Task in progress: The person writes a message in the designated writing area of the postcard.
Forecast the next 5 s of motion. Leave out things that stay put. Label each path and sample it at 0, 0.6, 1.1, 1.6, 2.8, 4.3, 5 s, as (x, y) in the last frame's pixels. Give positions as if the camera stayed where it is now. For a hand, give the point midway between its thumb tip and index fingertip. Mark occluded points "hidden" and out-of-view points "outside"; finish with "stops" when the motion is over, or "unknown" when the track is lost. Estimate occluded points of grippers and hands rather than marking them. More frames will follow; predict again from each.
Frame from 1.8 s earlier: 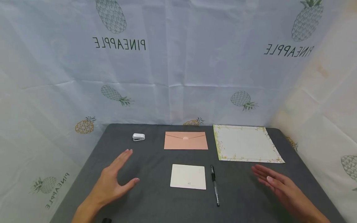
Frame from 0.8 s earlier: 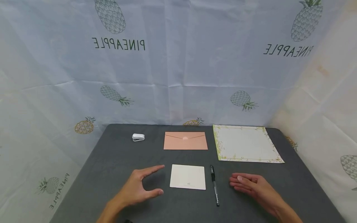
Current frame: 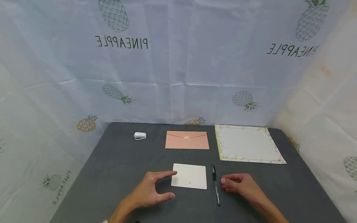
black and clear pen: (216, 186) (216, 186) (217, 187) (210, 183) (203, 186) (216, 187) (230, 183)
pen cap with black clip: (214, 172) (213, 171) (211, 170) (199, 172) (184, 185) (177, 179) (158, 173)
left hand: (176, 187) (179, 188) (183, 190) (187, 187) (188, 190) (179, 185) (162, 176)
right hand: (223, 182) (216, 185) (216, 184) (209, 186) (199, 189) (205, 190) (217, 183)

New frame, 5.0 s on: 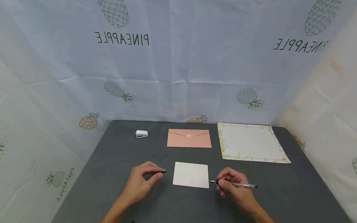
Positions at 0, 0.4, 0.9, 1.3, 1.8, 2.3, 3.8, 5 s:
black and clear pen: (233, 184) (232, 183) (230, 182) (229, 182) (229, 183) (231, 182) (209, 164) (200, 169)
pen cap with black clip: (160, 172) (155, 167) (150, 168) (148, 168) (147, 171) hidden (143, 170) (143, 170)
white postcard: (191, 175) (191, 175) (191, 175) (191, 175) (191, 175) (191, 175) (199, 178) (197, 176)
left hand: (163, 176) (157, 170) (151, 168) (148, 169) (146, 170) (146, 167) (186, 182) (184, 181)
right hand: (220, 184) (219, 183) (217, 183) (216, 182) (216, 183) (218, 182) (196, 165) (191, 171)

